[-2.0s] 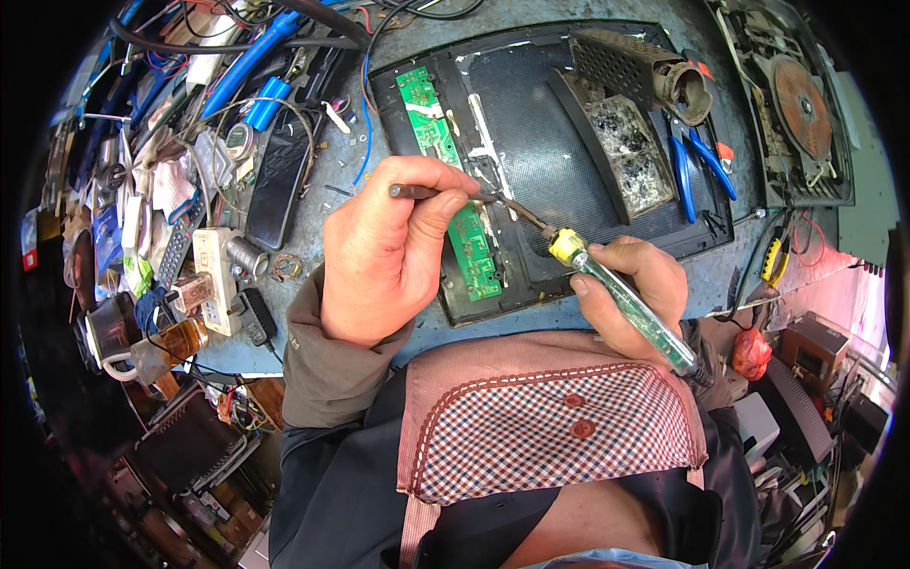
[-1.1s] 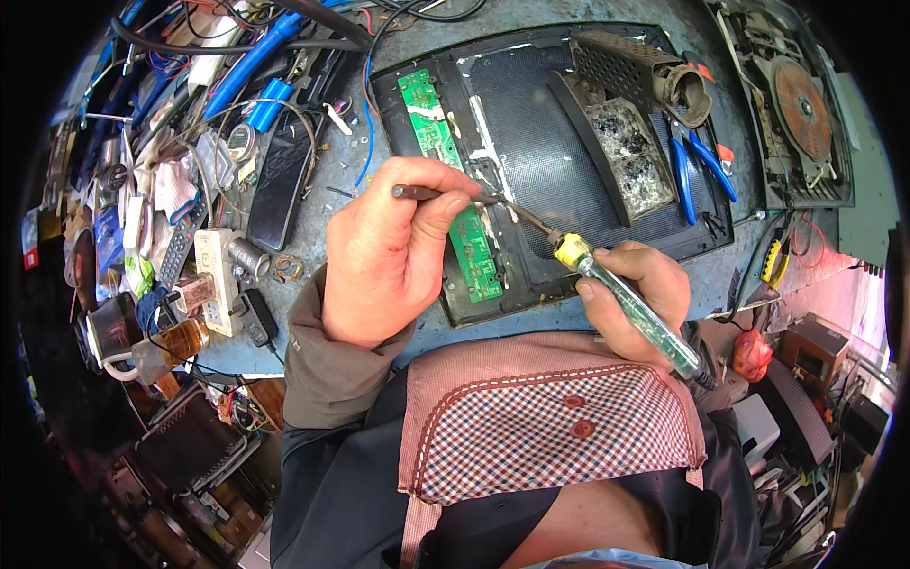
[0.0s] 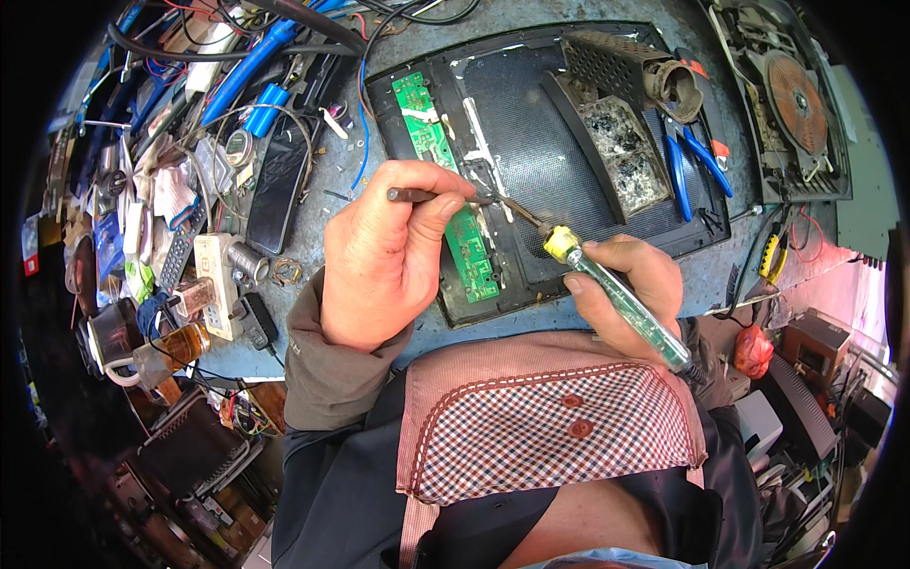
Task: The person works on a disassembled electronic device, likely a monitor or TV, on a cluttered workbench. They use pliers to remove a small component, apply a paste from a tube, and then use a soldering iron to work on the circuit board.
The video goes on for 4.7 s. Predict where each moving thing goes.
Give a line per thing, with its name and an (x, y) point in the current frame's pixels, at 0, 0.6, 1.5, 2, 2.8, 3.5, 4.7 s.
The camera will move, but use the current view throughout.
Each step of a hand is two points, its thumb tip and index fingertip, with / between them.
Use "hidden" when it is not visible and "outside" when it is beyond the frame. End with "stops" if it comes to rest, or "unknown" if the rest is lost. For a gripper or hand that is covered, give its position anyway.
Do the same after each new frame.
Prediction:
soldering iron with clear green handle: (593, 270) (608, 265) (598, 270) (585, 270) (668, 252) (777, 170) (738, 144)
thin dark metal tool: (438, 196) (411, 185) (421, 184) (427, 183) (430, 183) (422, 176) (573, 160)
left hand: (447, 196)/(451, 185) (423, 180)/(423, 169) (438, 179)/(440, 169) (443, 181)/(446, 169) (448, 177)/(451, 168) (440, 177)/(442, 167) (435, 172)/(461, 163)
right hand: (569, 280)/(588, 249) (588, 283)/(609, 248) (574, 288)/(598, 251) (560, 285)/(584, 251) (658, 267)/(671, 236) (760, 154)/(757, 143) (545, 168)/(516, 137)

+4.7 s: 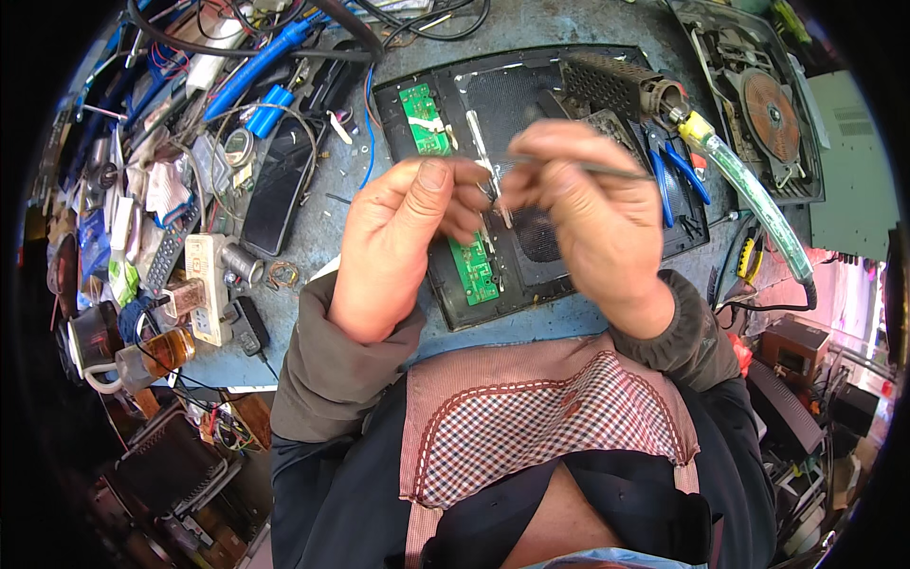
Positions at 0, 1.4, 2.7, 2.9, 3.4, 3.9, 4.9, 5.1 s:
thin dark metal tool: (576, 166) (563, 196) (549, 191) (547, 190) (613, 166) (648, 228) hidden hidden
left hand: (446, 175)/(468, 169) (456, 220)/(482, 199) (454, 220)/(482, 197) (453, 220)/(482, 197) (452, 222)/(482, 200) (196, 286)/(176, 250) (361, 294)/(355, 291) (340, 328)/(346, 322)
right hand: (551, 174)/(526, 145) (517, 206)/(516, 194) (514, 198)/(509, 192) (520, 196)/(511, 190) (552, 175)/(555, 150) (642, 248)/(644, 212) (720, 215)/(724, 201) (699, 244)/(708, 230)

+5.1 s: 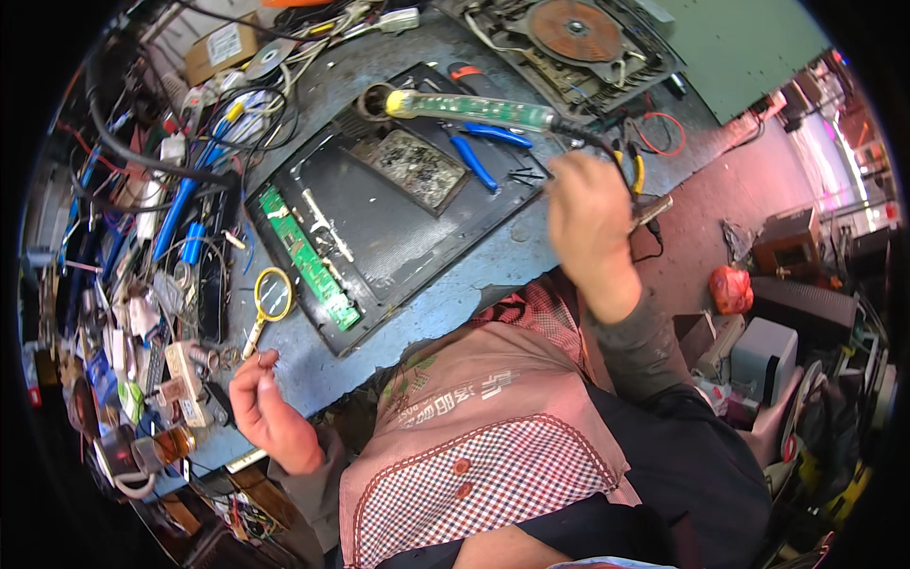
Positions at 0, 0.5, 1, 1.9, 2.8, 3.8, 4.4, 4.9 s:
yellow-handled pliers: (631, 161) (631, 161) (631, 161) (631, 161) (631, 161) (631, 161) (624, 154) (662, 274)
small component with thin wire lead: hidden (396, 324) (432, 354) (435, 365) (428, 346) (466, 375) (452, 321) (452, 300)
left hand: (264, 379)/(267, 373) (339, 328)/(362, 321) (426, 360)/(441, 371) (428, 379)/(436, 389) (428, 359)/(431, 356) (456, 384)/(450, 390) (450, 329)/(460, 319) (442, 304)/(457, 319)
right hand: (551, 188)/(546, 169) (418, 329)/(409, 314) (445, 344)/(437, 338) (440, 361)/(438, 359) (427, 346)/(440, 336) (480, 376)/(494, 362) (619, 150)/(639, 149) (654, 284)/(640, 262)

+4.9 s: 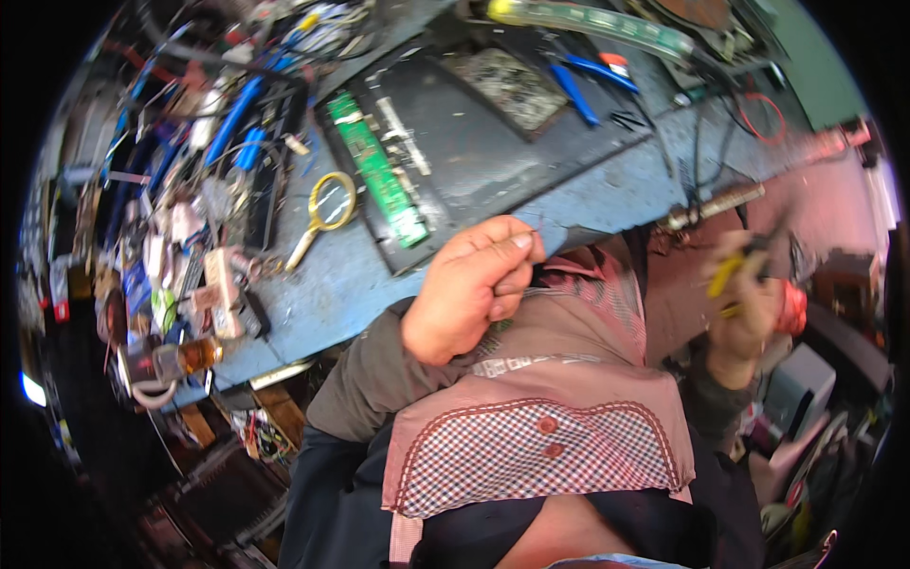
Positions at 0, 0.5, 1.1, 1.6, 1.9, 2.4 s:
yellow-handled pliers: (748, 260) (619, 267) (608, 288) (585, 281) stops
small component with thin wire lead: (536, 232) (598, 240) (577, 267) (538, 274) (536, 284) (545, 276)
left hand: (524, 234)/(538, 253) (582, 241)/(598, 260) (579, 268)/(591, 280) (550, 276)/(567, 287) (547, 289)/(563, 302) (550, 286)/(570, 303)
right hand: (740, 268)/(730, 241) (602, 300)/(601, 278) (595, 316)/(613, 301) (596, 293)/(610, 280) (611, 288)/(623, 282) (579, 304)/(605, 289)

